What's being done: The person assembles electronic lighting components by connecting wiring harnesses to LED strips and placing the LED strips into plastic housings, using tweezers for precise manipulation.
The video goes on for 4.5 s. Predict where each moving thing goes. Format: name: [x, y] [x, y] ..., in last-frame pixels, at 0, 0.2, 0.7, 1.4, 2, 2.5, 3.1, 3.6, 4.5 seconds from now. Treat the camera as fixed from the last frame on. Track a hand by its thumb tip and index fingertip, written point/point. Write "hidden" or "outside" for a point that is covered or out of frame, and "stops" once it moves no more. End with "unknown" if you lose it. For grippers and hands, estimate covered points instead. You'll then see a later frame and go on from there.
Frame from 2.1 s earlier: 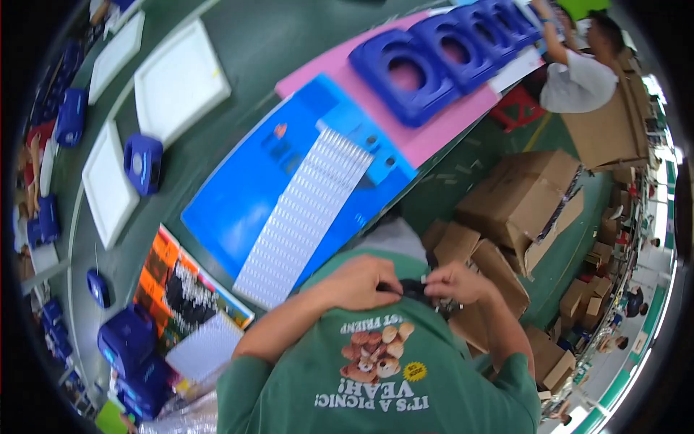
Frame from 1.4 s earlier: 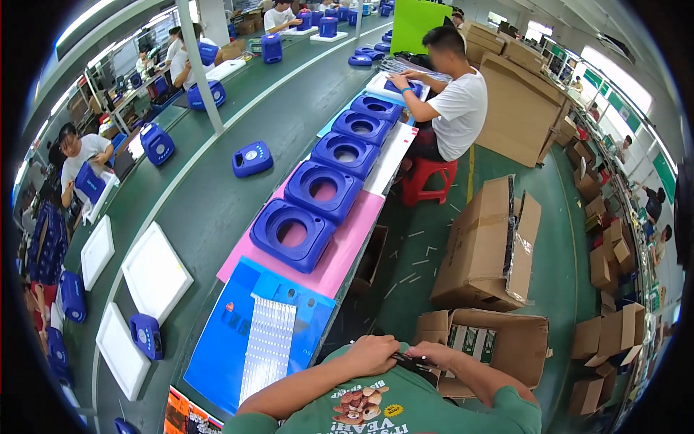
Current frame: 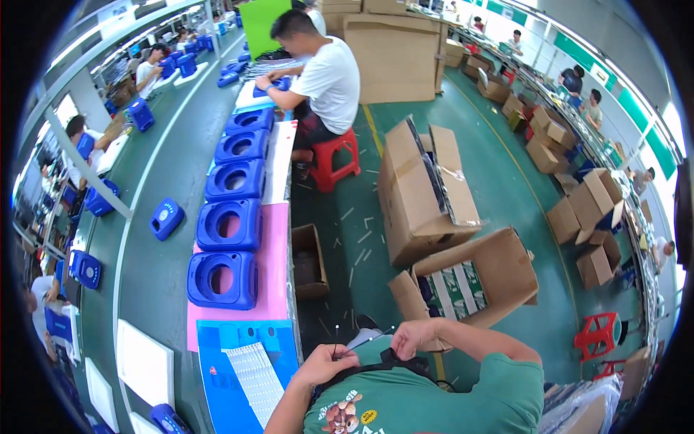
white LED strip panel: [260, 385] [260, 385] [260, 385] [260, 385] [260, 385] [276, 395] [271, 407] [281, 399] [274, 401]
bunch of black connector wires: [345, 347] [344, 343] [331, 337] [282, 343] [260, 375] [238, 357] [252, 358] [243, 348] [293, 347]
left hand: [355, 358]/[356, 357] [355, 357]/[356, 355] [346, 345]/[349, 346] [286, 339]/[305, 338] [256, 367]/[265, 361] [244, 357]/[239, 356] [260, 353]/[257, 354] [257, 351]/[255, 349] [287, 355]/[287, 353]
right hand: [403, 358]/[396, 357] [387, 355]/[393, 354] [374, 341]/[377, 350] [294, 322]/[292, 327] [289, 377]/[296, 379] [271, 344]/[272, 347] [288, 329]/[291, 330] [253, 344]/[253, 341] [299, 325]/[301, 329]

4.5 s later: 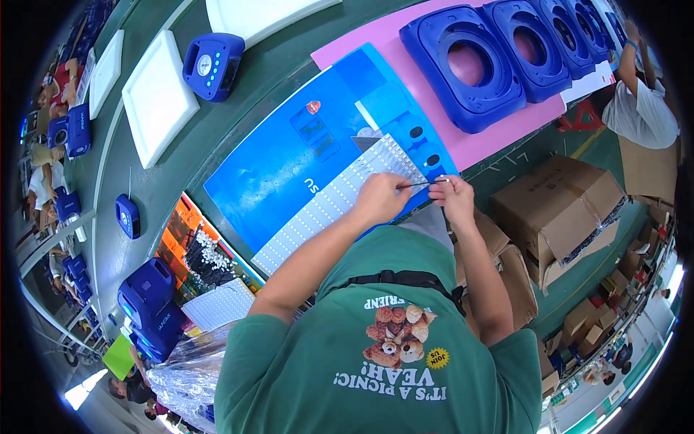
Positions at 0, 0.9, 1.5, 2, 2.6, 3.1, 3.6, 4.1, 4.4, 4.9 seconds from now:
white LED strip panel: [331, 204] [339, 193] [341, 195] [341, 196] [340, 194] [338, 192] [337, 188] [335, 198] stops
bunch of black connector wires: [415, 184] [406, 165] [404, 163] [403, 161] [407, 167] [405, 168] [405, 164] [401, 177] [399, 162] [401, 171]
left hand: [409, 191]/[406, 185] [419, 183]/[415, 182] [417, 180]/[417, 176] [414, 182]/[411, 179] [413, 183]/[412, 183] [411, 182]/[410, 181] [413, 178]/[411, 179] [402, 167]/[411, 176] [408, 170]/[410, 181] [408, 174]/[412, 175]
right hand: [443, 177]/[436, 179] [428, 186]/[430, 181] [426, 184]/[421, 187] [426, 183]/[420, 188] [427, 182]/[426, 182] [420, 179]/[418, 185] [418, 168]/[412, 163] [421, 167]/[412, 167] [443, 175]/[432, 172] [417, 181]/[415, 183]

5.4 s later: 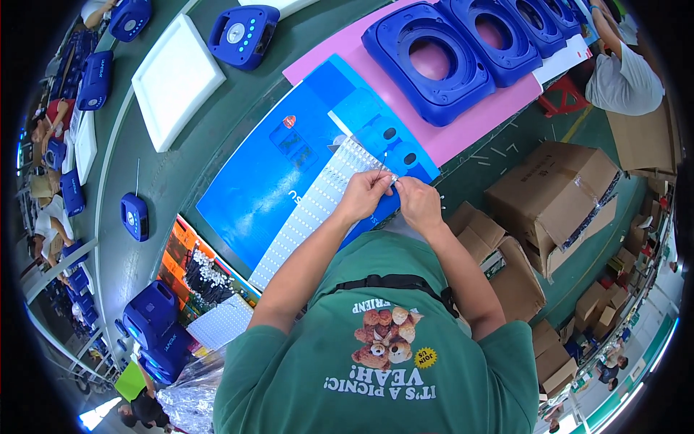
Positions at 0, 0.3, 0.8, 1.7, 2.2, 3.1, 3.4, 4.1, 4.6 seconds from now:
bunch of black connector wires: [382, 177] [381, 176] [382, 178] [383, 175] [381, 177] [397, 175] [398, 165] [387, 175] [408, 207]
left hand: [389, 178]/[394, 179] [396, 178]/[395, 181] [389, 180]/[393, 178] [388, 176]/[392, 174] [387, 179]/[392, 176] [384, 194]/[386, 187] [371, 184]/[370, 173] [379, 175]/[375, 165] [384, 175]/[379, 161]
right hand: [400, 183]/[401, 186] [397, 186]/[401, 186] [400, 180]/[397, 187] [397, 177]/[394, 182] [395, 176]/[392, 183] [396, 160]/[395, 167] [398, 156]/[395, 162] [387, 178]/[389, 171] [394, 175]/[389, 177]

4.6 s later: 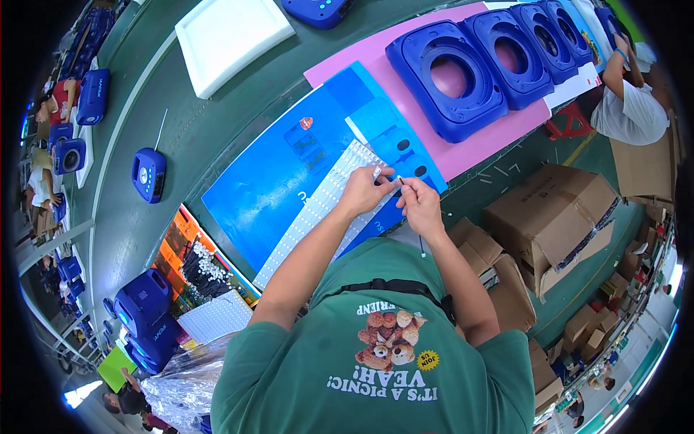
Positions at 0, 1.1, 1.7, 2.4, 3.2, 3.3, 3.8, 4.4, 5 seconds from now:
white LED strip panel: [322, 208] [323, 208] [322, 208] [320, 211] [322, 213] [320, 218] [323, 230] stops
left hand: [393, 184]/[389, 170] [395, 187]/[399, 184] [394, 186]/[397, 183] [393, 185]/[397, 183] [389, 189]/[392, 184] [394, 195]/[391, 181] [268, 223]/[262, 215] [218, 286]/[224, 291] [203, 310]/[205, 307]
right hand: [404, 185]/[398, 187] [406, 186]/[402, 189] [405, 185]/[405, 187] [402, 184]/[399, 188] [398, 186]/[395, 191] [405, 190]/[403, 196] [426, 191]/[429, 183] [400, 166]/[402, 154] [409, 185]/[411, 176]

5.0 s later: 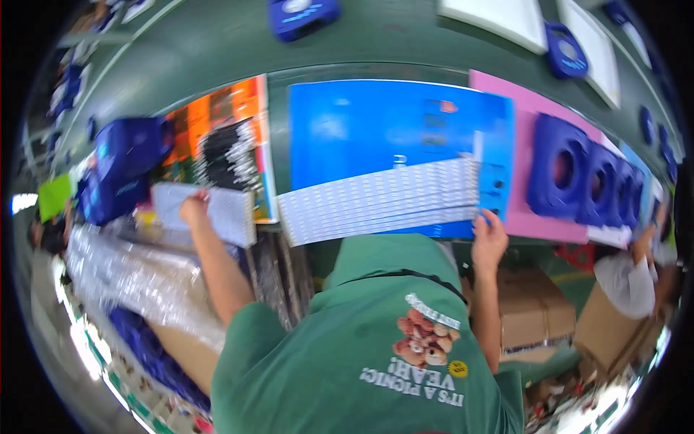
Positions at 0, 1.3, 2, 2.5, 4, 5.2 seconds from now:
bunch of black connector wires: hidden hidden hidden hidden [249, 169] [450, 173]
blue plastic speaker housing: [558, 167] [568, 170] [604, 186] [607, 182] [611, 188] [611, 188]
blue plastic speaker housing: [597, 186] [607, 195] [630, 211] [627, 199] [634, 208] [634, 208]
blue plastic speaker housing: [621, 195] [633, 208] [646, 222] [643, 212] [649, 218] [649, 218]
blue plastic speaker housing: [635, 200] [659, 229] [663, 238] hidden hidden [657, 221]
left hand: [199, 186]/[203, 185] [203, 168]/[206, 170] [206, 180]/[210, 176] [208, 185]/[208, 178] [240, 153]/[251, 152] [457, 188]/[445, 200]
right hand: [481, 217]/[485, 211] [537, 176]/[550, 156] [582, 182]/[590, 163] [588, 182]/[596, 168] [495, 199]/[508, 180] [490, 200]/[481, 197]

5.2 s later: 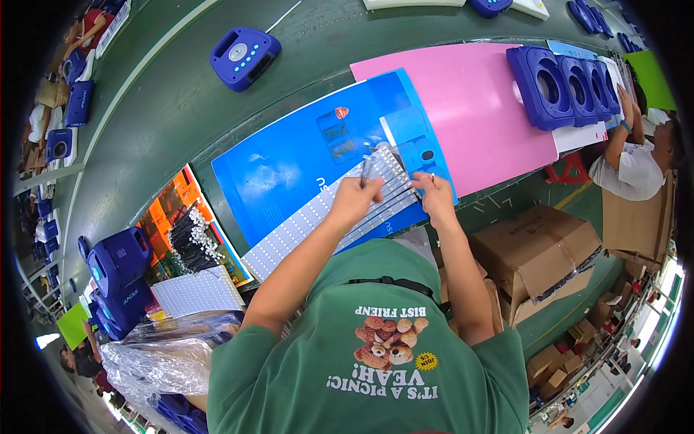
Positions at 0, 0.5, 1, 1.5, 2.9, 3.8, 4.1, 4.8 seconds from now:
white LED strip panel: [322, 217] [322, 217] [322, 217] [331, 204] [329, 203] [330, 202] [323, 210] [323, 210]
bunch of black connector wires: [367, 170] [402, 184] [398, 183] [388, 170] [395, 169] [398, 173] [382, 158] [367, 168]
left hand: [381, 180]/[375, 197] [398, 188]/[397, 177] [399, 194]/[399, 183] [399, 186]/[402, 182] [397, 178]/[396, 185] [398, 182]/[397, 188] [392, 174]/[387, 173] [371, 172]/[380, 186]
right hand: [424, 172]/[416, 174] [429, 176]/[415, 173] [426, 180]/[413, 178] [416, 187]/[412, 181] [408, 187]/[405, 189] [406, 183]/[403, 188] [411, 189]/[411, 191] [428, 169]/[423, 170]

